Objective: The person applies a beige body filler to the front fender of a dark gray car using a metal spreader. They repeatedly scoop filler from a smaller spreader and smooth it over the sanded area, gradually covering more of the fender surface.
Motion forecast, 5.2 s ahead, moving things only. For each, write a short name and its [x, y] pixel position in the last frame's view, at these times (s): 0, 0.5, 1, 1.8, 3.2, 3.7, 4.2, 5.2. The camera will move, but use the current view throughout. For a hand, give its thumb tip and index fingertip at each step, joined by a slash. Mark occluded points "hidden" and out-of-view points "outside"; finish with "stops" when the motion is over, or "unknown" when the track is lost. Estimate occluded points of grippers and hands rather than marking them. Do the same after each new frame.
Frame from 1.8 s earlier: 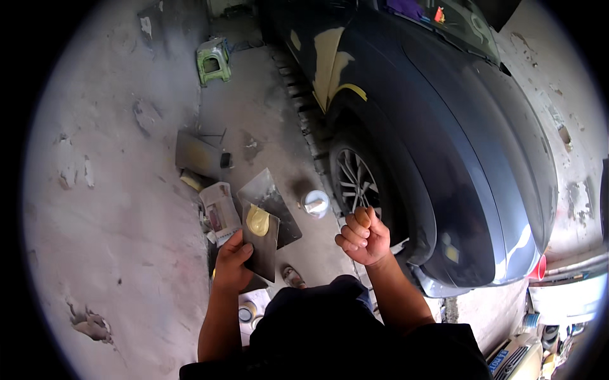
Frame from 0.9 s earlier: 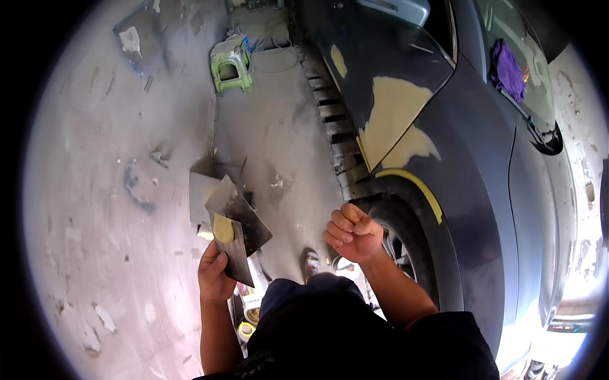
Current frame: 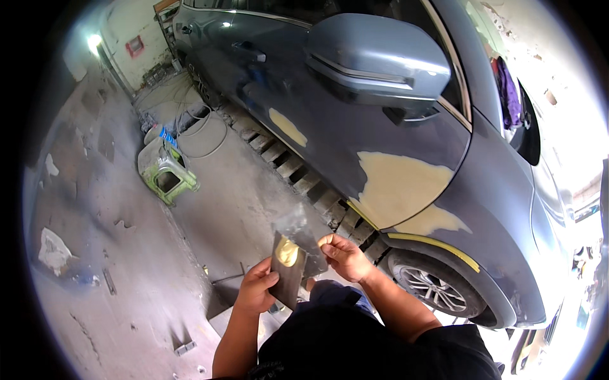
metal spreader with a blob of beige filler: [286, 269] [248, 178] [251, 142] [286, 172] [340, 167] [349, 154] stops
plain rectangular metal spreader: [305, 244] [305, 175] [258, 168] [326, 179] [369, 226] [380, 223] [388, 198] [394, 206]
left hand: [277, 273]/[288, 254] [240, 186]/[243, 172] [234, 150]/[247, 142] [273, 168]/[294, 163] [330, 169]/[341, 163] [341, 157]/[349, 150] [343, 158]/[350, 152] [345, 158]/[353, 154]
right hand: [324, 244]/[318, 247] [310, 177]/[309, 159] [262, 168]/[273, 158] [319, 208]/[323, 182] [358, 232]/[369, 227] [369, 224]/[383, 220] [377, 202]/[386, 192] [383, 208]/[394, 201]

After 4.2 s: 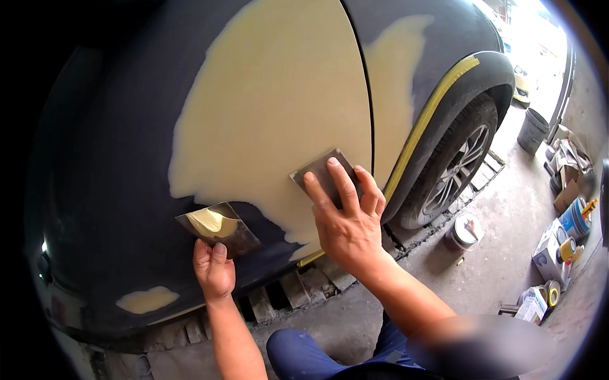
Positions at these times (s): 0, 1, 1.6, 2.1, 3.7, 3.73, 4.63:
metal spreader with a blob of beige filler: [219, 230] [222, 227] [221, 227] [221, 231] [222, 221] [221, 222] [288, 243]
plain rectangular metal spreader: [326, 180] [347, 174] [342, 158] [348, 150] [346, 191] [347, 192] [320, 238]
left hand: [220, 247]/[211, 227] [219, 243]/[216, 224] [219, 244]/[215, 224] [218, 244]/[214, 225] [230, 246]/[219, 224] [229, 247]/[218, 224] [291, 271]/[283, 243]
right hand: [327, 209]/[311, 180] [343, 200]/[336, 168] [337, 187]/[330, 155] [343, 181]/[340, 144] [345, 212]/[332, 190] [346, 213]/[333, 191] [329, 272]/[312, 247]

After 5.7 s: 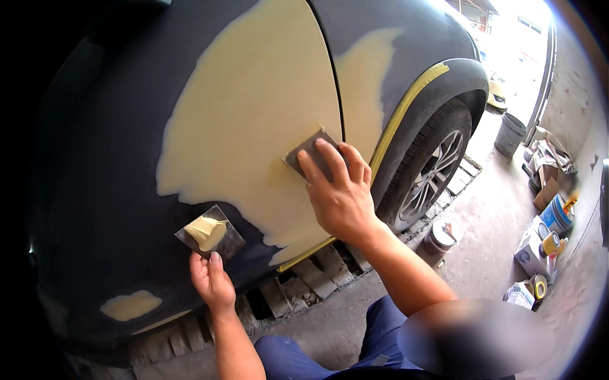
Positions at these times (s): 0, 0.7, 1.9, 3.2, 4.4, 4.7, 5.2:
metal spreader with a blob of beige filler: [210, 237] [215, 241] [210, 244] [267, 264] [286, 276] [238, 269] [241, 288]
plain rectangular metal spreader: [315, 157] [319, 193] [323, 184] [323, 290] [320, 258] [326, 234] [317, 172]
left hand: [214, 256]/[205, 237] [217, 259]/[212, 240] [213, 261]/[207, 241] [274, 293]/[261, 263] [280, 292]/[278, 272] [242, 294]/[233, 277] [239, 304]/[233, 285]
right hand: [319, 188]/[306, 158] [312, 214]/[317, 183] [316, 211]/[316, 183] [329, 291]/[327, 280] [326, 287]/[317, 266] [331, 258]/[324, 234] [313, 198]/[307, 172]

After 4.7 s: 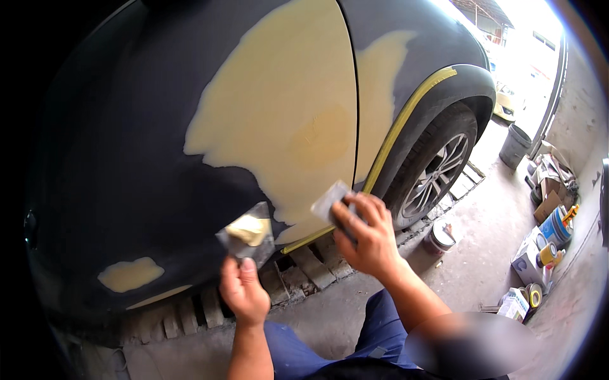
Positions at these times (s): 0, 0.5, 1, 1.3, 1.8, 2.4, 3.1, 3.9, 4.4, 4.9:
metal spreader with a blob of beige filler: [248, 237] [247, 258] [248, 258] [267, 246] [289, 248] [280, 243] [303, 272] [304, 257] [290, 260] [307, 270]
plain rectangular metal spreader: [337, 209] [332, 152] [343, 170] [300, 269] [350, 273] [334, 272] [324, 254] [339, 264] [357, 270] [360, 252]
left hand: [249, 262]/[242, 244] [244, 273]/[240, 255] [243, 273]/[239, 256] [263, 261]/[259, 243] [274, 257]/[279, 243] [281, 268]/[270, 243] [291, 273]/[296, 255] [300, 270]/[294, 258] [286, 269]/[283, 254] [300, 278]/[297, 263]
right hand: [340, 234]/[335, 208] [326, 177]/[323, 151] [335, 192]/[336, 166] [315, 286]/[302, 259] [360, 274]/[340, 267] [339, 272]/[339, 259] [350, 268]/[334, 262] [346, 279]/[334, 260] [358, 275]/[353, 260] [361, 249]/[366, 247]

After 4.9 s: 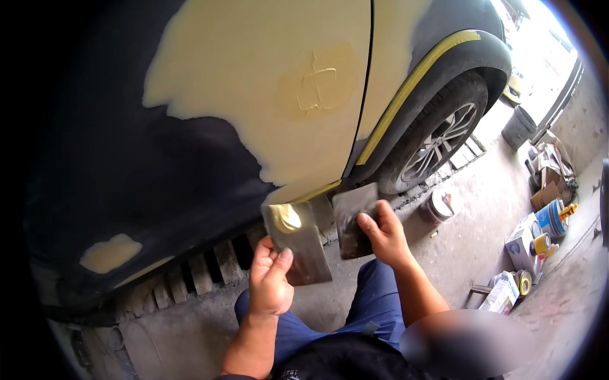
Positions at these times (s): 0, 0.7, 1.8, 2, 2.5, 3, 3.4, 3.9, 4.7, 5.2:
metal spreader with a blob of beige filler: [297, 242] [289, 243] [157, 161] [158, 164] [155, 167] [152, 170] stops
plain rectangular metal spreader: [358, 221] [344, 249] [326, 79] [318, 74] [315, 78] [313, 84] [314, 89] [315, 97] [316, 114] [318, 126]
left hand: [289, 252]/[286, 234] [284, 252]/[277, 237] [151, 177]/[145, 156] [152, 179]/[146, 158] [151, 185]/[142, 161] [148, 187]/[139, 162] [147, 190]/[135, 164] stops
right hand: [359, 218]/[364, 215] [342, 259]/[336, 240] [321, 108]/[296, 89] [313, 103]/[288, 84] [307, 109]/[287, 87] [309, 113]/[286, 97] [308, 117]/[288, 103] [306, 125]/[290, 109] [311, 141]/[292, 126] [314, 150]/[294, 136]

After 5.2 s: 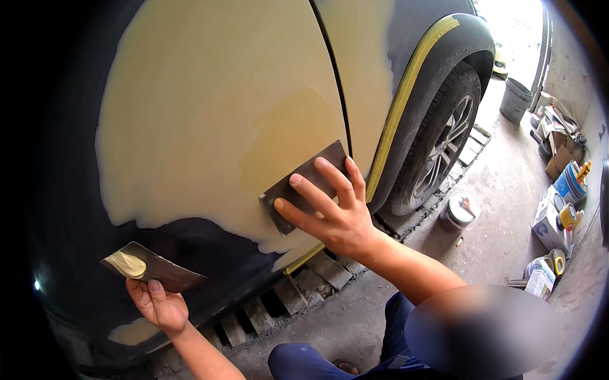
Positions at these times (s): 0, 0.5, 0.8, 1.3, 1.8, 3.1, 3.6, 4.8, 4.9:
metal spreader with a blob of beige filler: [153, 266] [153, 265] [155, 260] [297, 279] [197, 280] [171, 268] [220, 279] [184, 261] [216, 262]
plain rectangular metal spreader: [307, 186] [314, 200] [318, 213] [356, 289] [355, 217] [318, 218] [315, 278] [350, 228] [356, 236]
right hand: [310, 212]/[283, 206] [317, 224]/[291, 217] [323, 237]/[299, 228] [360, 296]/[349, 280] [369, 228]/[346, 215] [331, 227]/[311, 210] [338, 275]/[315, 265] [348, 248]/[334, 234] [353, 258]/[339, 243]

